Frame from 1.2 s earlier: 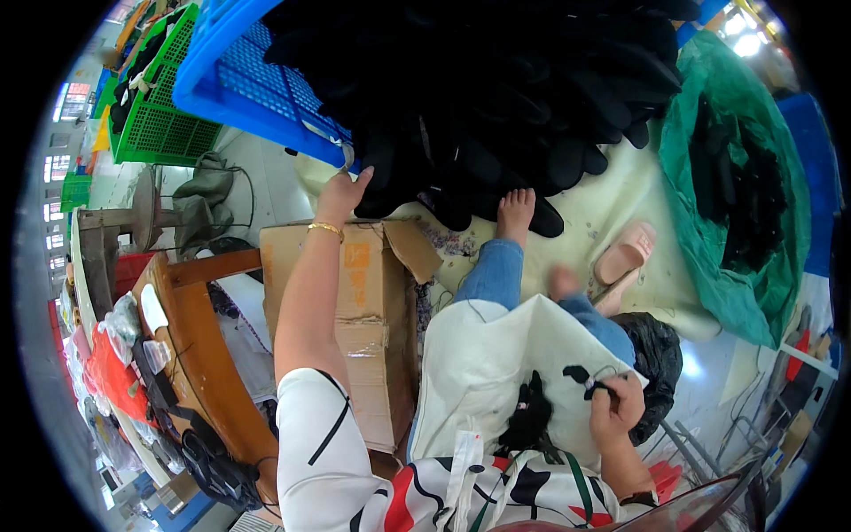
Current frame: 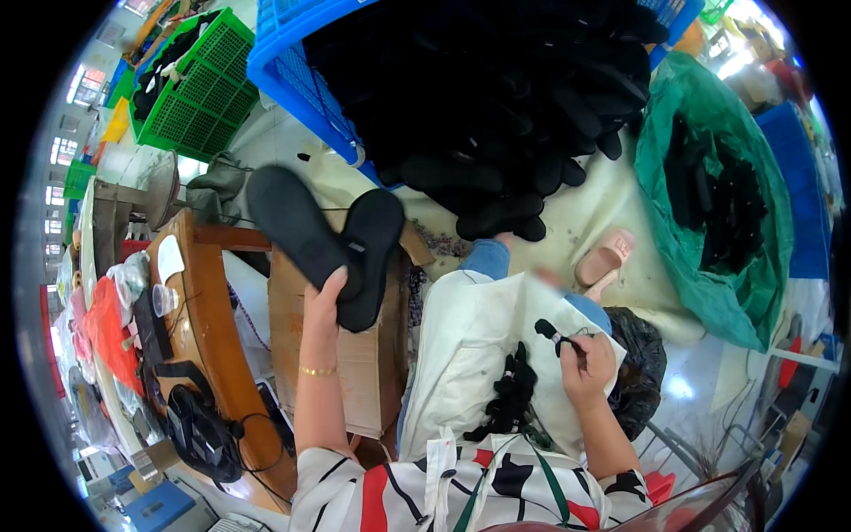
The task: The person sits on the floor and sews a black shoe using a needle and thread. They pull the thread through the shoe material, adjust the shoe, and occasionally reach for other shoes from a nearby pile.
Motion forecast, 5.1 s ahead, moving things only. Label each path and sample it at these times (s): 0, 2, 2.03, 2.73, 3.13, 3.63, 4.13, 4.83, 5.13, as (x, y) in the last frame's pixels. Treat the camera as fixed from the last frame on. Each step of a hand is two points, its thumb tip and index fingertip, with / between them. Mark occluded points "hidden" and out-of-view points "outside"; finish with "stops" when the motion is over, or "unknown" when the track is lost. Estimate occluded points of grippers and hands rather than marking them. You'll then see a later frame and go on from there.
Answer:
black shoe: (295, 223) (303, 311) stops
bunch of black shoes: hidden (476, 229) (478, 228) (513, 208) (522, 231) (511, 235) (464, 207) (446, 211) (469, 200)
small black bow: (556, 338) (558, 359) (558, 359) (554, 361) (553, 364) (556, 362) (554, 364) (552, 365) (566, 348)
left hand: (343, 269)/(345, 254) (439, 215)/(441, 224) (440, 216)/(442, 222) (506, 207)/(508, 193) (513, 234)/(516, 200) (500, 240)/(497, 211) (438, 198)/(441, 181) (447, 215)/(437, 212) (474, 198)/(469, 196)
right hand: (565, 345)/(573, 343) (559, 372)/(571, 352) (559, 371)/(571, 350) (552, 374)/(568, 352) (551, 380)/(566, 356) (553, 375)/(569, 354) (555, 377)/(568, 361) (554, 378)/(566, 357) (577, 357)/(581, 347)

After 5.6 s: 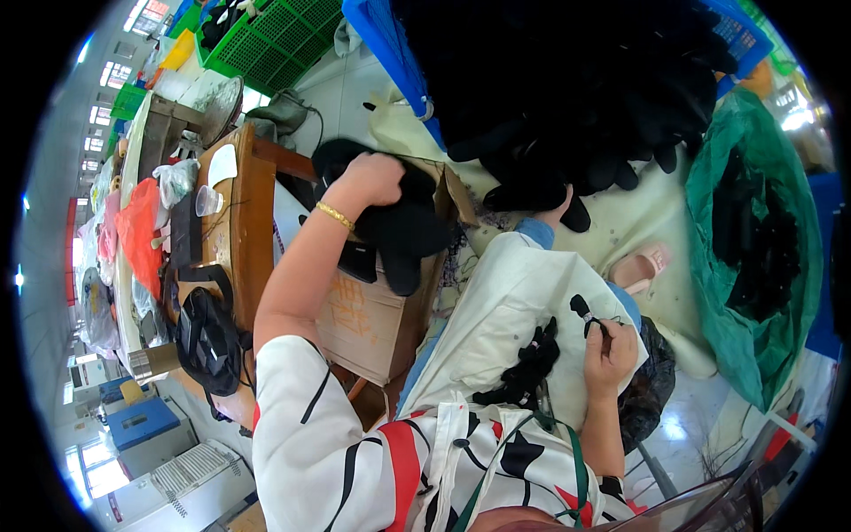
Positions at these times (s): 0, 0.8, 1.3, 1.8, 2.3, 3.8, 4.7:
bunch of black shoes: (386, 206) (378, 234) (404, 215) stops
bunch of black shoes: hidden (536, 192) (536, 192) (544, 184) (565, 206) (543, 175) (342, 275)
small black bow: (586, 315) (583, 318) (578, 327) (585, 340) (581, 338) (582, 336) (586, 308)
left hand: (389, 187)/(385, 185) (338, 240)/(339, 231) (485, 211)/(483, 203) (547, 206)/(539, 207) (564, 203)/(580, 195) (532, 170)/(538, 157) (350, 296)/(356, 276)
right hand: (594, 325)/(602, 324) (588, 330)/(598, 327) (580, 338)/(593, 333) (580, 352)/(599, 333) (577, 349)/(596, 332) (580, 349)/(594, 339) (597, 318)/(603, 318)

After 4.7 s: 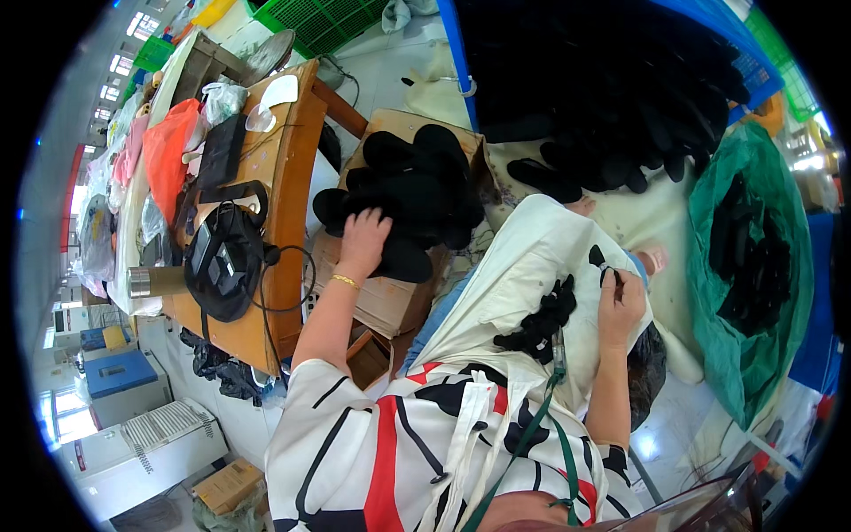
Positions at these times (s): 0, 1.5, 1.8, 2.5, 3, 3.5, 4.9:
black shoe: hidden (508, 175) (508, 175) (508, 175) (500, 201) (502, 204) (493, 181)
small black bow: (602, 263) (596, 264) (597, 266) (605, 280) (608, 300) (609, 302) (615, 283)
left hand: (377, 236)/(388, 217) (372, 231)/(384, 196) (380, 242)/(386, 199) (500, 241)/(494, 228) (498, 223)/(478, 221) (495, 230)/(493, 233) (472, 208)/(456, 211)
right hand: (611, 273)/(616, 274) (604, 275)/(610, 274) (604, 277)/(611, 276) (611, 292)/(619, 289) (612, 311)/(621, 300) (614, 310)/(622, 304) (623, 292)/(628, 294)

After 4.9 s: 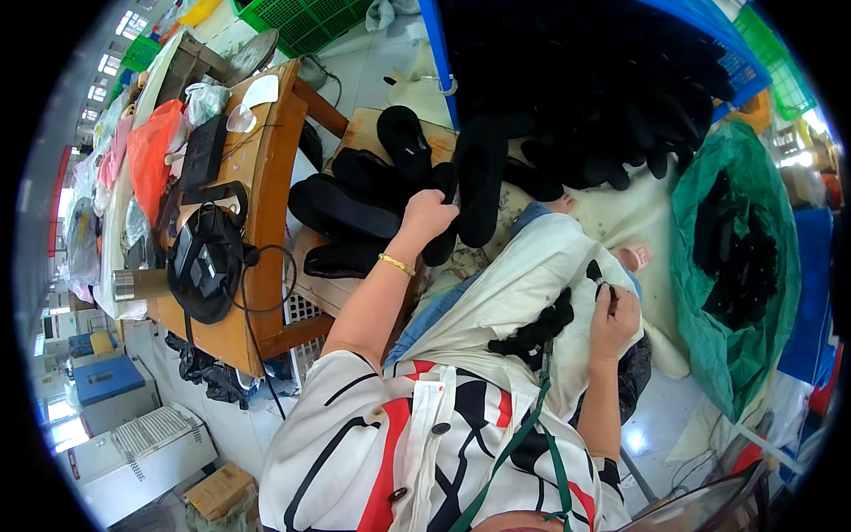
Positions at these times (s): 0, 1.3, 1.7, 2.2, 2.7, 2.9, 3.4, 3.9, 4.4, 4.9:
black shoe: (473, 180) (393, 145) (379, 172) stops
black shoe: (532, 180) (532, 180) (532, 180) (532, 180) (532, 180) (527, 180) (583, 163) (547, 234) (481, 299) (494, 288)
small black bow: (598, 279) (595, 276) (592, 275) (593, 279) (592, 298) (589, 317) (591, 286) hidden hidden hidden
left hand: (452, 207)/(436, 210) (356, 148)/(367, 144) (345, 159)/(353, 161) (386, 164)/(387, 166) (525, 188)/(523, 184) (536, 198)/(528, 183) (583, 151)/(583, 150) (523, 251)/(534, 228) (520, 304)/(523, 307) (530, 274)/(530, 282)
right hand: (607, 289)/(612, 291) (603, 285)/(608, 286) (600, 285)/(607, 287) (598, 290)/(605, 290) (596, 312)/(607, 303) (588, 329)/(600, 317) (593, 299)/(605, 298) (611, 317)/(608, 315) (561, 305)/(555, 304) (534, 297)/(531, 298)

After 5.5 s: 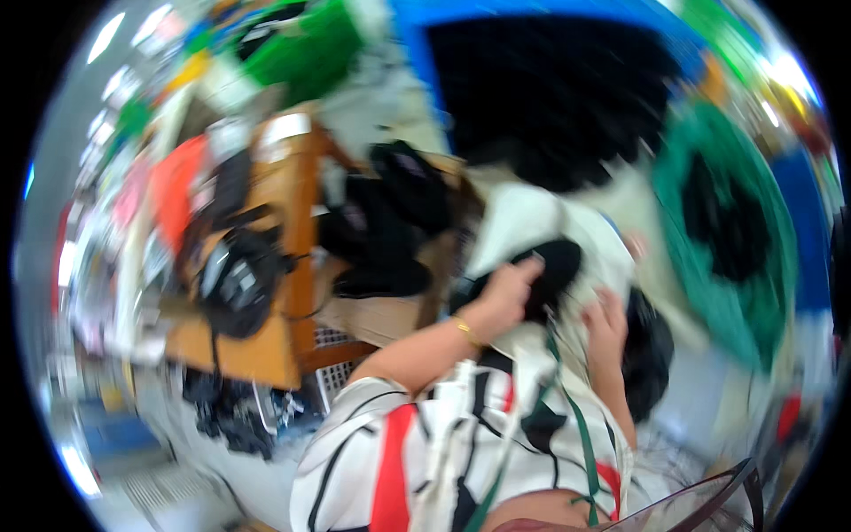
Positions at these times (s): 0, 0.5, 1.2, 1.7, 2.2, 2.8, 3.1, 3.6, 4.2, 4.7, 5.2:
black shoe: (521, 279) (526, 282) (527, 282) (528, 285) (527, 284) (525, 285) (525, 283) (549, 254) (555, 260) stops
sewing needle with thread: hidden (565, 279) (552, 282) (551, 286) (550, 289) (551, 278) (565, 283) (589, 291) (621, 300) (562, 302) (559, 302)
left hand: (537, 262)/(545, 269) (547, 270)/(546, 274) (546, 273)/(543, 272) (547, 282)/(543, 275) (544, 275)/(543, 274) (544, 281)/(545, 284) (554, 298)/(558, 291) (549, 292)/(555, 284) (553, 299)/(548, 297) (544, 289)/(548, 296) (543, 290)/(548, 296)
right hand: (592, 305)/(590, 295) (569, 293)/(564, 292) (556, 296)/(553, 295) (554, 294)/(552, 299) (554, 297)/(552, 298) (556, 289)/(556, 290) (571, 282)/(575, 280) (604, 280)/(592, 290) (633, 294)/(627, 296) (569, 316)/(563, 312) (567, 316)/(563, 309)

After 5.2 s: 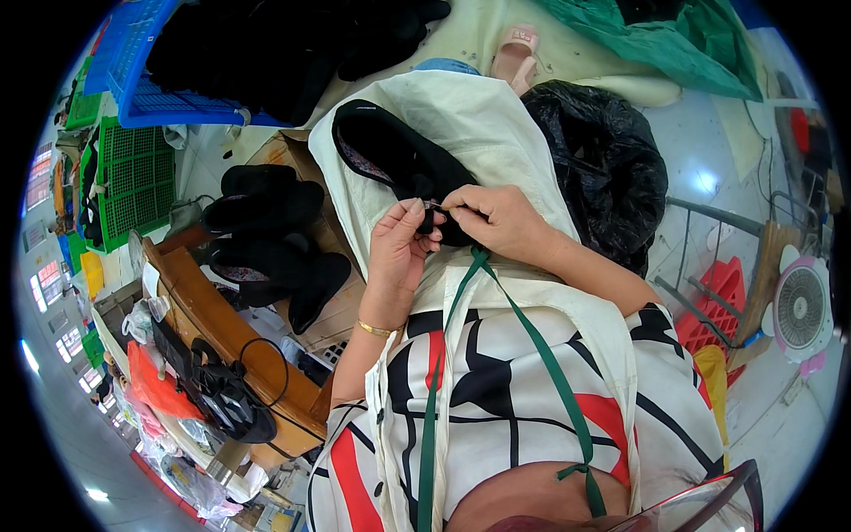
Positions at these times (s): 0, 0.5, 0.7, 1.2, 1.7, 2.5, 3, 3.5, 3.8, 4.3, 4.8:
small black bow: (428, 209) (441, 208) (447, 204) (459, 199) (457, 198) (418, 215) (420, 221) (422, 226) (418, 246) stops
sewing needle with thread: (437, 205) (450, 205) (458, 202) (469, 200) hidden hidden hidden hidden (446, 203) (427, 226) (428, 233)
left hand: (414, 205)/(427, 203) (428, 210)/(428, 203) (438, 211)/(436, 206) (449, 207)/(445, 200) (448, 209)/(445, 205) (406, 221)/(405, 211) (422, 229)/(417, 217) (428, 234)/(425, 222) (419, 246)/(418, 237) (405, 255)/(414, 241) (411, 263)/(417, 245)
right hand: (458, 213)/(450, 206) (461, 211)/(458, 214) (460, 211)/(464, 217) (471, 209)/(460, 206) (463, 212)/(459, 204) (424, 191)/(423, 186) (421, 229)/(433, 223) (426, 189)/(424, 199) (460, 201)/(464, 212) (447, 231)/(444, 226) (451, 237)/(443, 231)

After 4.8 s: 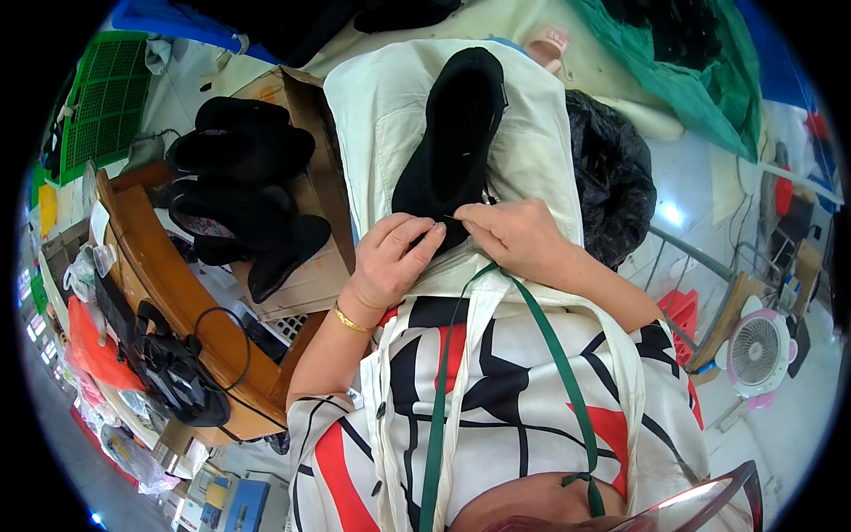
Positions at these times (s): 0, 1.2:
sewing needle with thread: (451, 217) (454, 194)
right hand: (475, 227)/(468, 218) (462, 196)/(463, 184)

